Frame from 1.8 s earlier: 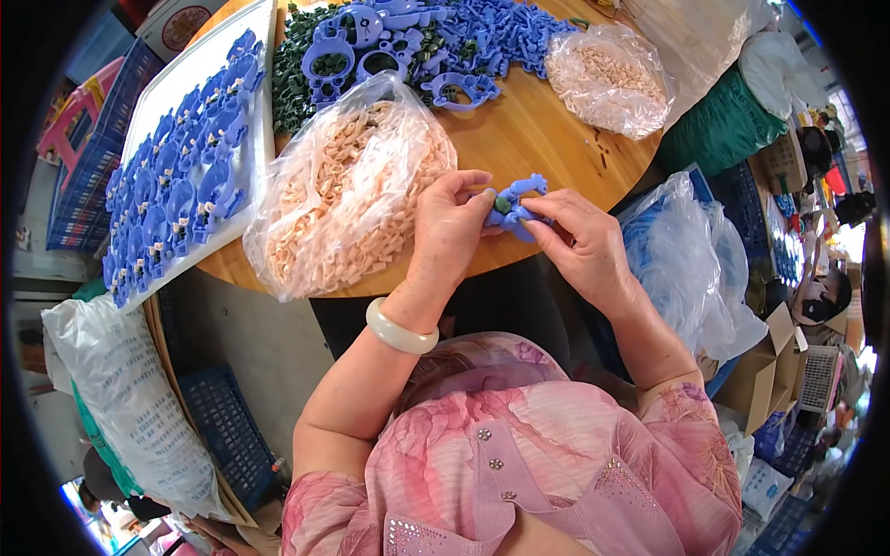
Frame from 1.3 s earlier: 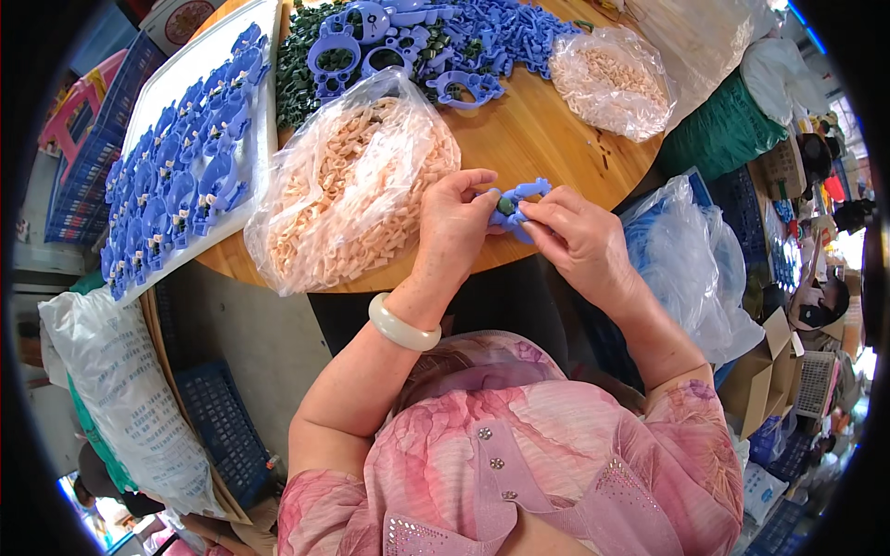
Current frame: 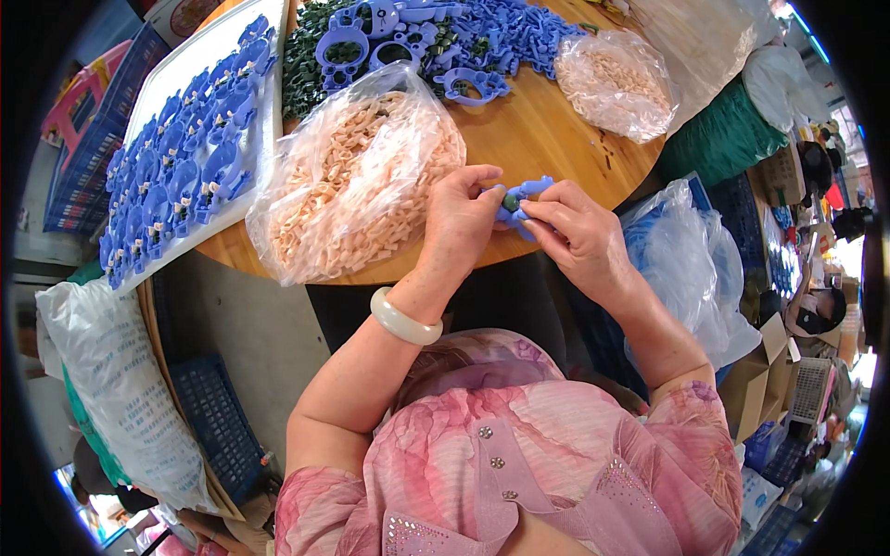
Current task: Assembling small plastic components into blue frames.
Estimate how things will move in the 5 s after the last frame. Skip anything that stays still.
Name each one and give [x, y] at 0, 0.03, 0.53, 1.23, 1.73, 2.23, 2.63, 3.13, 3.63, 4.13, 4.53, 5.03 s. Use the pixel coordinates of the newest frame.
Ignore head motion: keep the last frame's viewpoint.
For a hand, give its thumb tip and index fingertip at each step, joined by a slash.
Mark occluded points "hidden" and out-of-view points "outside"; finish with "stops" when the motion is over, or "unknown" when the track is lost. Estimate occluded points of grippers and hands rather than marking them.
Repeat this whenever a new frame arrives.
blue plastic ring frame: [523, 206] [520, 206] [529, 204] [516, 164] [253, 34] [217, 46] [228, 52] hidden hidden hidden hidden hidden
blue plastic ring frame: [474, 86] [474, 86] [474, 86] [474, 86] [474, 86] [474, 86] [474, 86] [474, 86] [479, 88] [512, 114] [465, 148] [474, 175]
left hand: [502, 187]/[500, 174] [502, 186]/[499, 173] [496, 188]/[497, 167] [479, 192]/[476, 143] [237, 65]/[220, 42] [219, 54]/[201, 54] [229, 57]/[210, 60] [272, 6]/[267, 4] [445, 100]/[449, 94] [478, 128]/[472, 91] [464, 167]/[465, 139] [465, 191]/[477, 164]
right hand: [533, 226]/[529, 211] [532, 226]/[529, 210] [571, 202]/[570, 171] [545, 173]/[553, 145] [522, 146]/[515, 109] [512, 149]/[505, 139] [510, 151]/[503, 141] [508, 155]/[501, 145] [509, 145]/[504, 133] [524, 160]/[525, 127] [515, 181]/[506, 154] [464, 103]/[467, 95]

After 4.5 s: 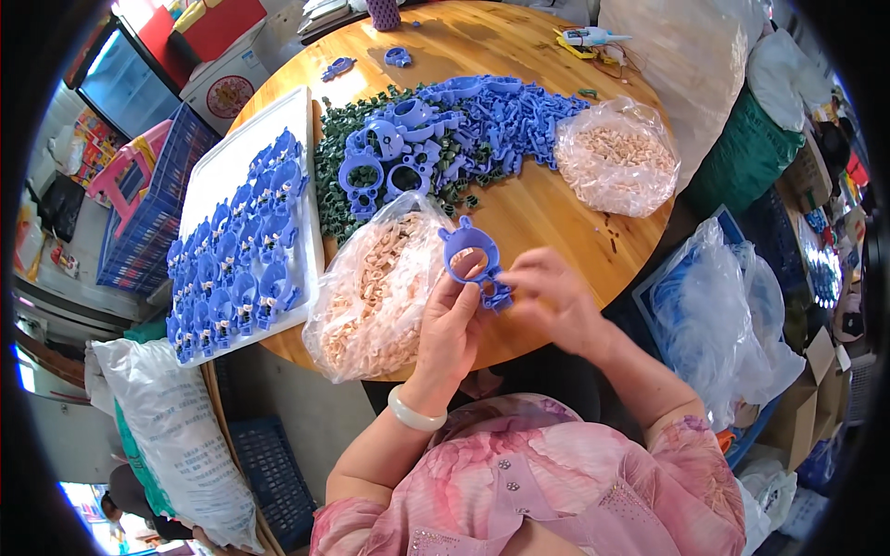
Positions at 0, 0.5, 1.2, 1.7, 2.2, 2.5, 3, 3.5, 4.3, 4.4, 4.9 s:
blue plastic ring frame: [474, 263] [485, 286] [484, 276] [481, 274] [482, 271] [489, 271] [506, 290] [514, 289] [500, 286] [497, 284] [490, 288]
small dark green plastic insert: hidden [477, 197] [486, 249] [495, 305] [498, 302] [500, 303] [515, 311] [519, 313] [506, 313] stops
small peach plastic piece: hidden hidden hidden hidden hidden hidden hidden hidden [483, 243] [497, 253] [497, 302]
left hand: [473, 282]/[475, 252] [475, 304]/[488, 273] [480, 299]/[485, 264] [476, 295]/[479, 259] [480, 300]/[480, 256] [478, 298]/[488, 256] [493, 298]/[511, 271] [497, 301]/[519, 276] [484, 301]/[504, 270] [483, 300]/[502, 268] [493, 316]/[493, 267]
right hand: [518, 290]/[508, 268] [477, 207]/[480, 196] [518, 313]/[500, 305] [508, 311]/[495, 296] [510, 316]/[505, 302] [515, 319]/[510, 304] [491, 264]/[483, 251] [418, 225]/[413, 223] [498, 242]/[490, 242] [517, 259]/[504, 255] [521, 308]/[504, 301]

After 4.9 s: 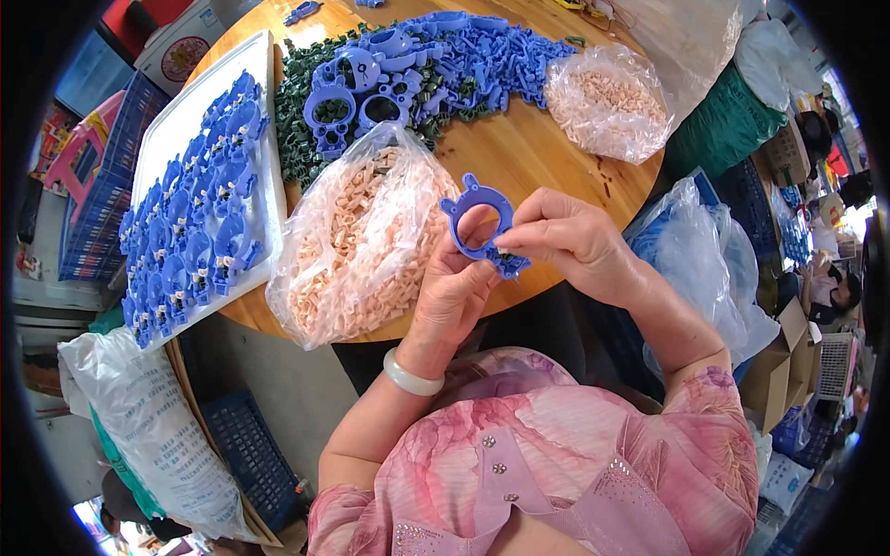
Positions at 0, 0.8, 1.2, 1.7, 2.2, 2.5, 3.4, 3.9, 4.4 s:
blue plastic ring frame: [484, 228] [483, 239] [487, 241] [490, 245] [488, 244] [488, 247] [481, 237] stops
small peach plastic piece: [495, 243] [498, 258] [499, 265] [500, 270] [500, 269] [498, 269] [492, 265] stops
left hand: [489, 260]/[484, 206] [505, 283]/[481, 216] [509, 286]/[483, 216] [509, 288]/[479, 218] [511, 290]/[480, 218] [511, 291]/[480, 219] [492, 274]/[481, 218] [488, 270]/[482, 217] [486, 270]/[484, 219]
right hand: [522, 250]/[504, 241] [513, 275]/[510, 264] [517, 272]/[514, 262] [514, 277]/[510, 266] [514, 275]/[516, 267] [509, 277]/[512, 269] [596, 91]/[596, 87] [589, 90]/[587, 84] [593, 88]/[588, 89]

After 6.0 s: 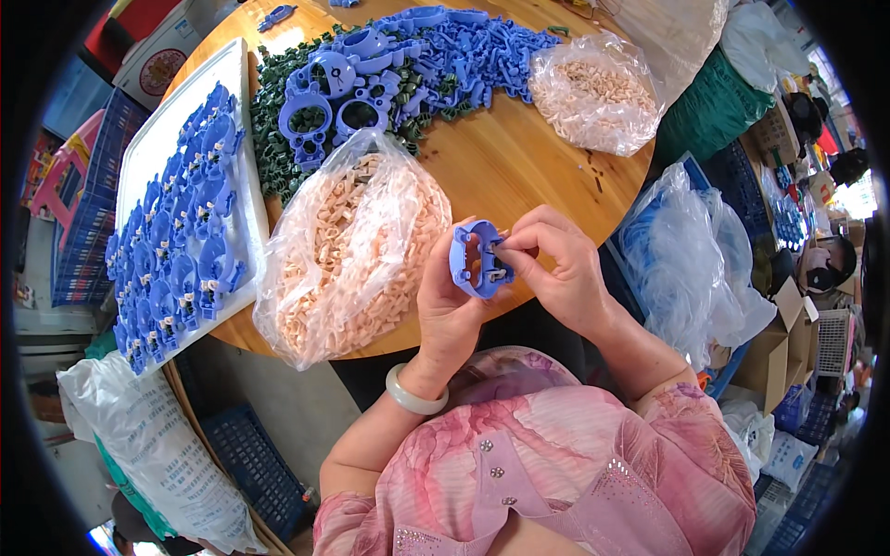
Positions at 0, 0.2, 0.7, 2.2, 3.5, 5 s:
blue plastic ring frame: [480, 259] [480, 257] [493, 255] [486, 212] [505, 233] [511, 228]
small dark green plastic insert: hidden hidden [507, 288] hidden [488, 245] [485, 239]
small peach plastic piece: [496, 249] [495, 248] [516, 271] hidden hidden hidden
left hand: [504, 290]/[459, 223] [501, 290]/[461, 227] [483, 284]/[502, 230] [475, 274]/[492, 242] [476, 240]/[481, 213] [469, 231]/[483, 213]
right hand: [507, 255]/[511, 248] [506, 256]/[511, 249] [510, 210]/[504, 186] [512, 198]/[503, 181] [520, 216]/[523, 209] [519, 135]/[511, 127]

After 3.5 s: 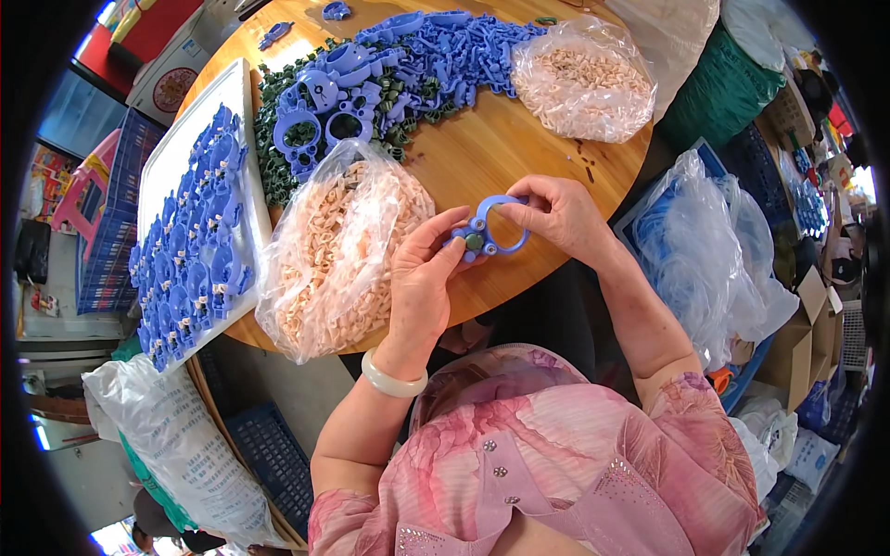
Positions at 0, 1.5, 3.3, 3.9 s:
small blue plastic limb piece: hidden [486, 123] [484, 215] [483, 217]
right hand: [506, 212]/[512, 204] [507, 131]/[499, 124] [486, 202]/[487, 207] [481, 202]/[489, 206]

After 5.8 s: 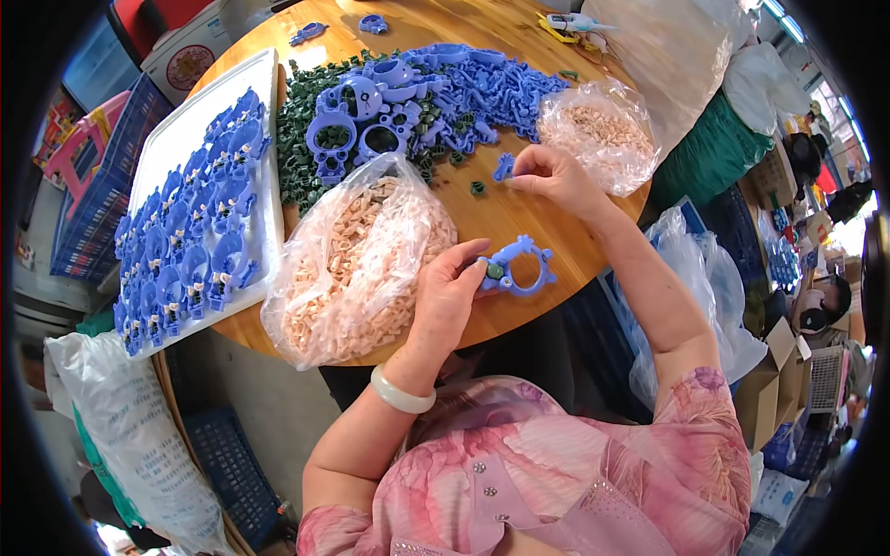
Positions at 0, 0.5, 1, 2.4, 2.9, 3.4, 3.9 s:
small blue plastic limb piece: [503, 167] [503, 223] stops
small blue plastic limb piece: hidden hidden [547, 186] [541, 273] [513, 274] stops
right hand: [514, 184]/[514, 173] [528, 189]/[520, 179] [551, 200]/[534, 179] [550, 286]/[533, 256] [527, 278]/[513, 266] [522, 277]/[517, 268] [525, 283]/[523, 270]

